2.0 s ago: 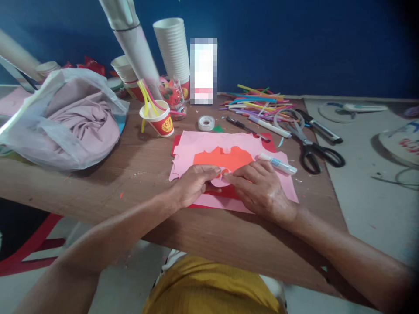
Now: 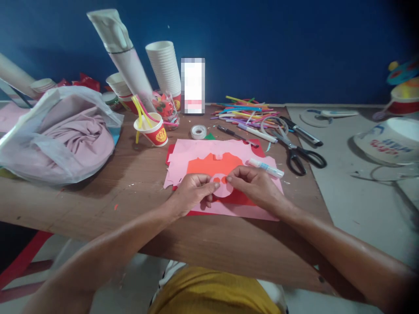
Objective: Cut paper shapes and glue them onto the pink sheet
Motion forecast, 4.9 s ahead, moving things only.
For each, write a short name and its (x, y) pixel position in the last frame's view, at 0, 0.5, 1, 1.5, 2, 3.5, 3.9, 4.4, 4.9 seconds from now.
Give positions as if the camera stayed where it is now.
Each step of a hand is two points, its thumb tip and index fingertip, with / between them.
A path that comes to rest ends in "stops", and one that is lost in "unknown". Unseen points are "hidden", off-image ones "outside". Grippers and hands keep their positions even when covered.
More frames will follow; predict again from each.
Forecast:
white and blue glue pen: (266, 167) (266, 167) (266, 167) (266, 167) (261, 165) (256, 164) (256, 162) (264, 157) (269, 159)
left hand: (222, 184)/(216, 193) (209, 184)/(210, 190) (220, 209)/(216, 213) (224, 212)/(225, 210) (224, 214)/(224, 209) (219, 205)/(231, 188) (218, 204)/(231, 186) (219, 205)/(230, 191) (221, 208)/(227, 192)
right hand: (228, 178)/(231, 186) (230, 183)/(234, 188) (235, 195)/(230, 192) (235, 208)/(229, 204) (266, 173)/(257, 168) (260, 163)/(258, 160) (260, 163)/(257, 159) (273, 160)/(267, 156) (272, 162)/(268, 156)

